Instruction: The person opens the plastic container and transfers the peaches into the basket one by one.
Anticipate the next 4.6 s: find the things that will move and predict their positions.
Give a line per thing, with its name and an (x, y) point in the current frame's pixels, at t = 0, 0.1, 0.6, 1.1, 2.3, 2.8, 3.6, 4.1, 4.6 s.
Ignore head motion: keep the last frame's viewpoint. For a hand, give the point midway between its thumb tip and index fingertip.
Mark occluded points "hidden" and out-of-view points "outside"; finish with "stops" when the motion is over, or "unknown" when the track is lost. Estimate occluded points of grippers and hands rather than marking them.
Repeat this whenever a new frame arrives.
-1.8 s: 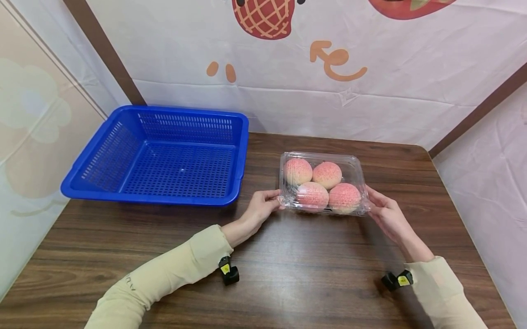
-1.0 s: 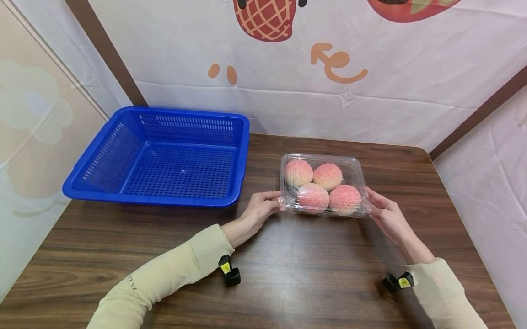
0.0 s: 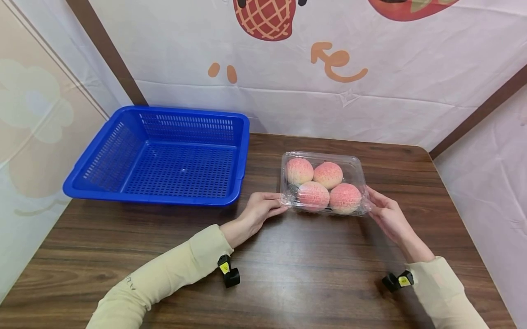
clear plastic clamshell container: (324, 182) (324, 182) (324, 182) (322, 159) stops
left hand: (273, 200) (272, 200) (273, 201) (274, 202) (273, 196) (273, 191) (283, 189) (290, 188) (295, 190)

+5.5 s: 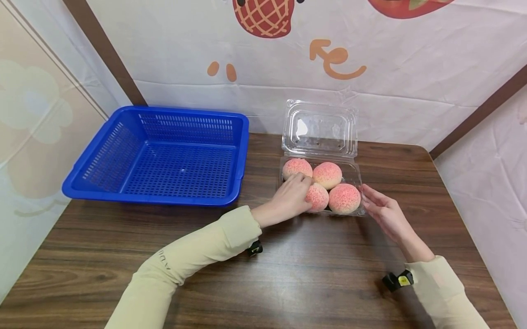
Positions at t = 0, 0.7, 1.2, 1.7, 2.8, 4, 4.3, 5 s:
left hand: (301, 192) (307, 196) (313, 200) (315, 201) (314, 197) (308, 201) (309, 198) (311, 194)

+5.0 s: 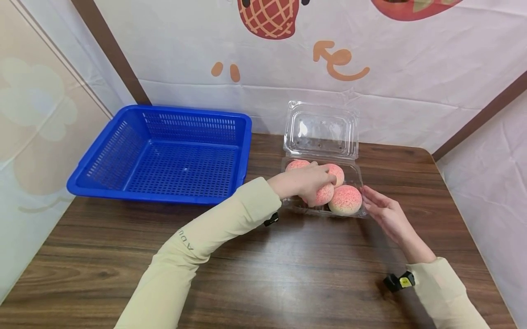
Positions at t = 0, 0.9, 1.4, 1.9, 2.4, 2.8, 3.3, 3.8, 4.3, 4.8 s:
pink and cream peach: (318, 192) (319, 182) (320, 175) (319, 168) (318, 162) (316, 159) (309, 154) (303, 149) (297, 146) (289, 141)
left hand: (313, 195) (313, 185) (314, 178) (312, 172) (311, 166) (308, 162) (303, 158) (300, 150) (294, 150) (283, 143)

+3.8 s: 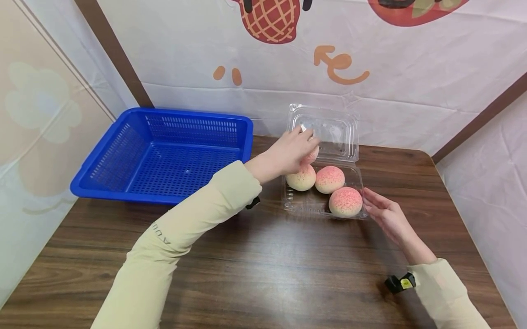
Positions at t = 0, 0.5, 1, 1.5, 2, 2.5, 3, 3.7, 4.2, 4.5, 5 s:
pink and cream peach: (304, 152) (298, 148) (290, 143) (283, 140) (275, 136) (268, 135) (262, 133) (253, 129) (245, 128) (241, 127) (234, 126)
left hand: (301, 152) (295, 152) (284, 145) (281, 144) (271, 139) (263, 137) (257, 135) (248, 133) (241, 131) (238, 130) (231, 129)

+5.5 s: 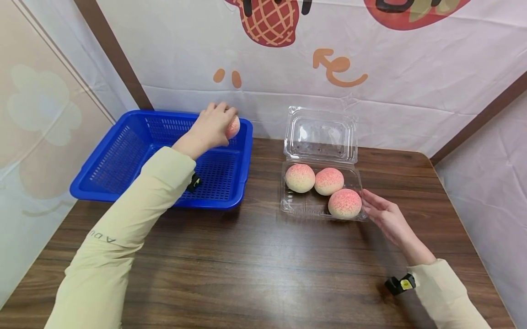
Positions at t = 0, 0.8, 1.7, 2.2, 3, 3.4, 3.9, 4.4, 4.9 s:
pink and cream peach: (226, 126) (214, 123) (199, 123) (192, 125) (181, 129) (178, 133) (174, 140) (173, 145) (172, 149)
left hand: (221, 128) (210, 126) (195, 125) (188, 125) (177, 128) (174, 131) (169, 136) (168, 143) (166, 148)

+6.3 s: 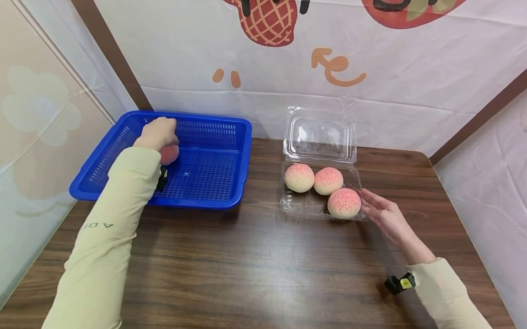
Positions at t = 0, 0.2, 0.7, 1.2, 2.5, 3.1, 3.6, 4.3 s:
left hand: (165, 136) (167, 130) (172, 126) (177, 122) (197, 117) (204, 117) (211, 117) (221, 117)

